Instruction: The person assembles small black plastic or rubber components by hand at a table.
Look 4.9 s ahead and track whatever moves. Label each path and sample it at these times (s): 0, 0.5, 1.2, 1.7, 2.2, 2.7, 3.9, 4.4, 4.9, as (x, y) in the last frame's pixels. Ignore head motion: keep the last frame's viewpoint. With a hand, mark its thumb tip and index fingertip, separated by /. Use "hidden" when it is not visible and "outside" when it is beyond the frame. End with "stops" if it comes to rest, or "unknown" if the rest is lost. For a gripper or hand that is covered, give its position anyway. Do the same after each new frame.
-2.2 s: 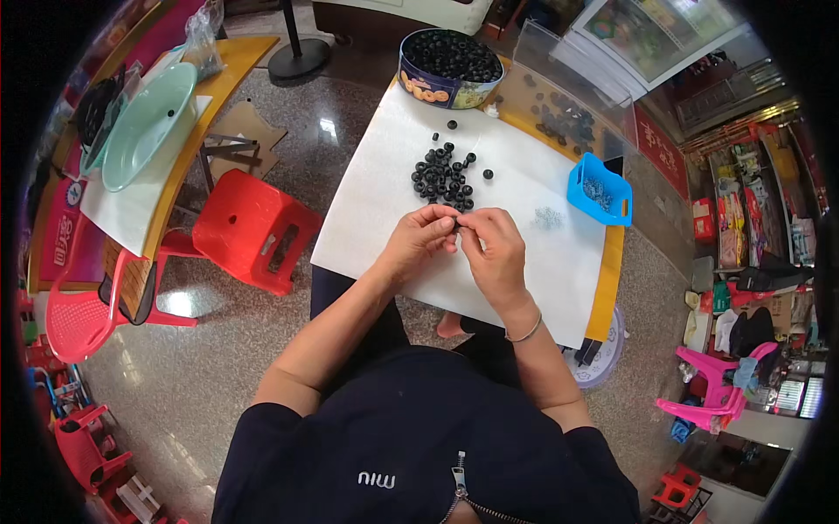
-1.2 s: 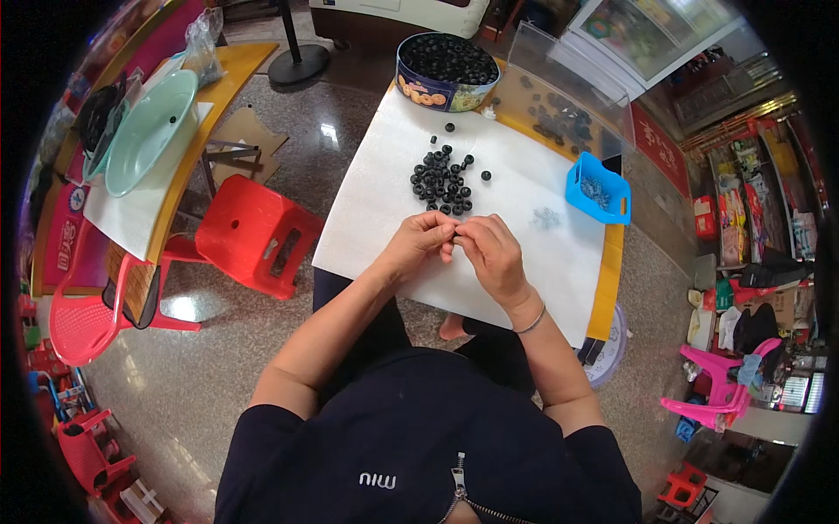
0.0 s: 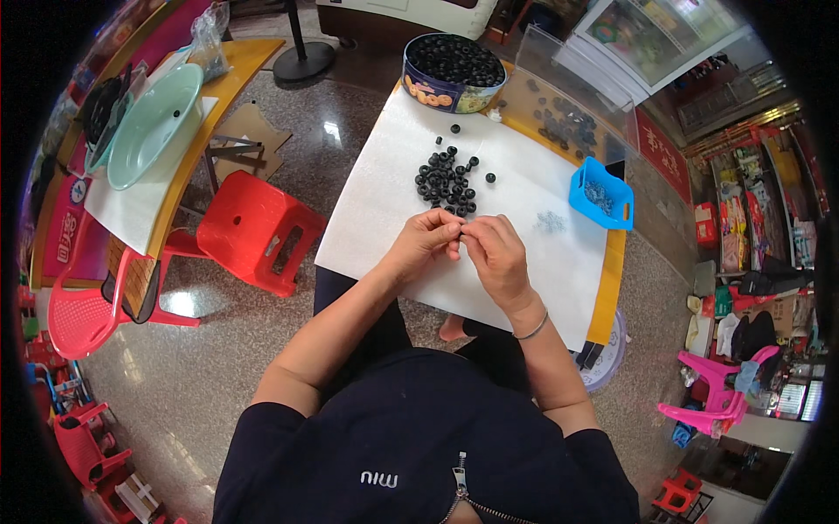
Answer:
round black plastic shell: (490, 177) (490, 177) (490, 177) (490, 177) (490, 177) (490, 177) (483, 195) (474, 233) (468, 229)
left hand: (455, 222)/(462, 225) (466, 236)/(474, 228) (464, 231)/(475, 235) (471, 249)/(482, 251) (484, 266)/(493, 259) (470, 225)/(482, 233) (457, 219)/(472, 224) (464, 225)/(476, 226) (459, 226)/(467, 226)
right hand: (473, 235)/(471, 225) (470, 242)/(470, 234) (469, 238)/(471, 221) (478, 250)/(466, 246) (499, 242)/(470, 255) (476, 247)/(476, 226) (482, 205)/(483, 192) (474, 241)/(475, 224) (520, 259)/(526, 251)

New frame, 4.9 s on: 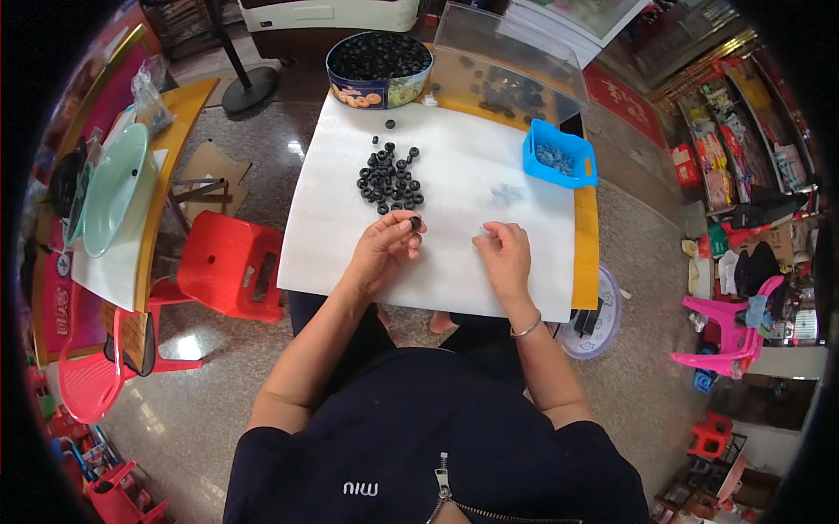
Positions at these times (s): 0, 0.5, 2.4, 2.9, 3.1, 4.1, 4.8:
small black plastic plunger: hidden hidden (432, 194) (435, 221) (438, 221) (424, 223) hidden
right hand: (484, 239)/(489, 230) (443, 231)/(437, 226) (439, 192)/(429, 183) (445, 214)/(431, 214) (446, 213)/(433, 217) (433, 226)/(428, 218) (429, 234)/(427, 226)

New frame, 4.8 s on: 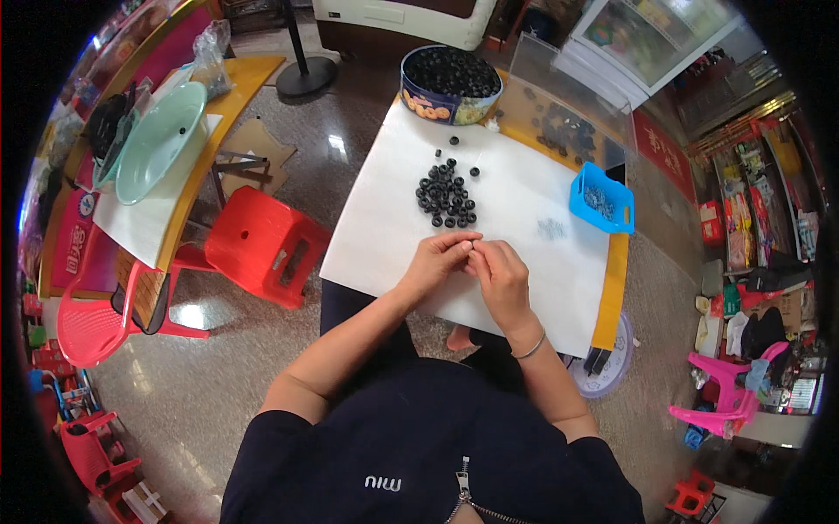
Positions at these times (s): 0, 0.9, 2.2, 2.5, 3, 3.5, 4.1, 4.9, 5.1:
round black plastic shell: hidden hidden hidden hidden (481, 260) (481, 263) (485, 272) (480, 276) (479, 279)
left hand: (468, 242)/(478, 238) (472, 246)/(484, 254) (505, 278)/(505, 273) (507, 273)/(509, 267) (472, 244)/(488, 252) (474, 253)/(491, 256) (477, 272)/(486, 264) (480, 280)/(485, 267) (486, 283)/(488, 271)
right hand: (479, 253)/(478, 245) (482, 259)/(485, 243) (519, 255)/(490, 261) (520, 251)/(497, 262) (483, 267)/(485, 249) (488, 270)/(487, 254) (499, 279)/(495, 265) (498, 290)/(498, 275) (492, 294)/(493, 280)

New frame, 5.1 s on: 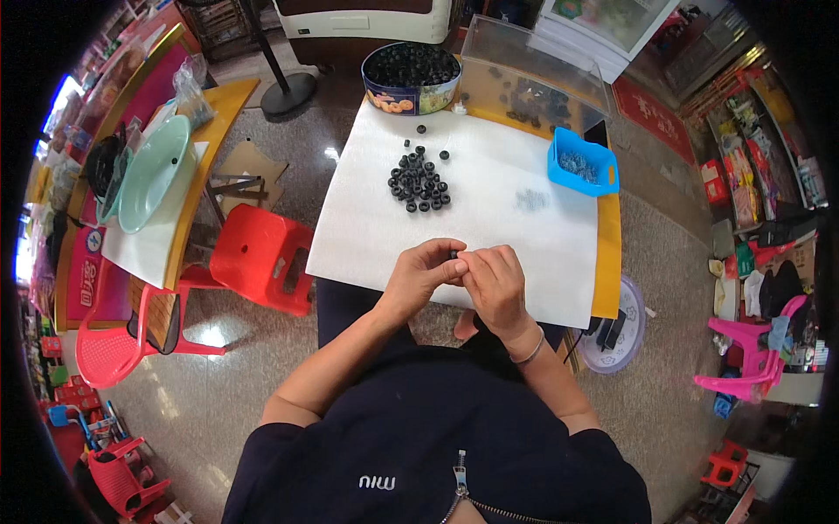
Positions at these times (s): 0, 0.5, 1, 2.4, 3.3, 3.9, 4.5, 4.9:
left hand: (461, 258)/(464, 247) (462, 256)/(473, 254) (470, 258)/(481, 259) (445, 255)/(454, 245) (449, 258)/(458, 253) (448, 247)/(463, 249) (425, 220)/(437, 218) (416, 224)/(425, 223)
right hand: (469, 269)/(466, 255) (481, 246)/(469, 234) (476, 244)/(458, 246) (466, 255)/(467, 251) (457, 269)/(457, 258) (453, 250)/(446, 239) (522, 132)/(522, 119) (505, 85)/(500, 73)

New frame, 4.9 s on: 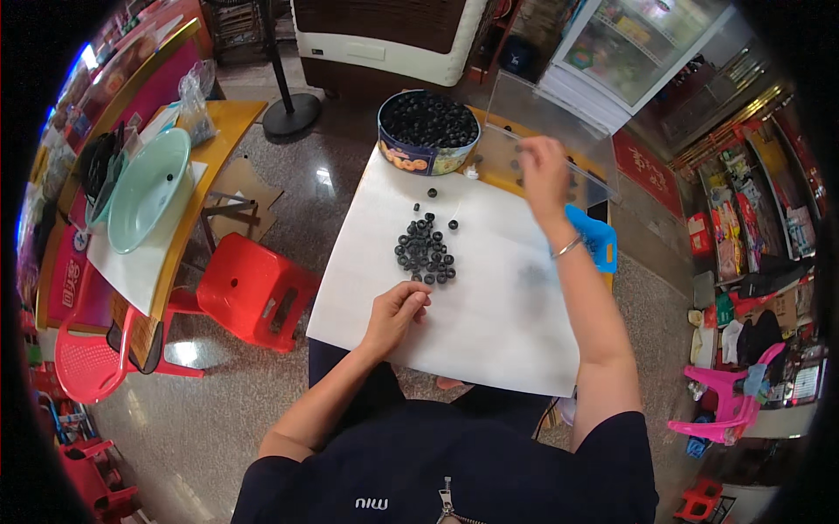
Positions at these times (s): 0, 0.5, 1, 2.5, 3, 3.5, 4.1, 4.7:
pile of black plastic parts: (423, 252) (423, 252) (428, 251) (438, 267) (429, 265) stops
left hand: (423, 293)/(431, 292) (420, 294)/(426, 291) (406, 242)/(401, 224) (436, 263)/(437, 241) (413, 266)/(409, 240) (432, 328)/(441, 316) outside (563, 501)/(584, 496)
right hand: (528, 157)/(525, 144) (435, 214)/(430, 207) (442, 243)/(438, 230) (454, 273)/(450, 256) (483, 277)/(475, 262) (485, 322)/(481, 314) (478, 327)/(474, 320) (526, 302)/(526, 295)

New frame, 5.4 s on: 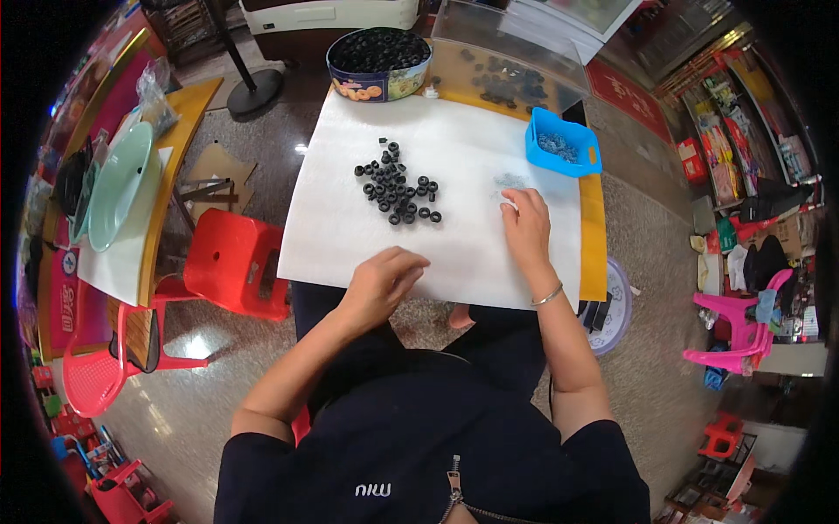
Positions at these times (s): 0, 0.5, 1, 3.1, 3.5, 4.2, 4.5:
round black plastic shell: (435, 216) (442, 217) (438, 228) (434, 242) stops
small black plastic plunger: (431, 196) (431, 196) (431, 196) (431, 196) (434, 195) (446, 228) (442, 234)
left hand: (421, 276)/(427, 267) (418, 257)/(423, 240) (441, 238)/(441, 224) (427, 239)/(440, 232) (422, 236)/(436, 231) stops
right hand: (507, 205)/(506, 200) (443, 224)/(446, 215) (480, 228)/(472, 229) (449, 235)/(451, 232) (441, 201)/(444, 195) (452, 233)/(445, 224) (447, 239)/(442, 230)

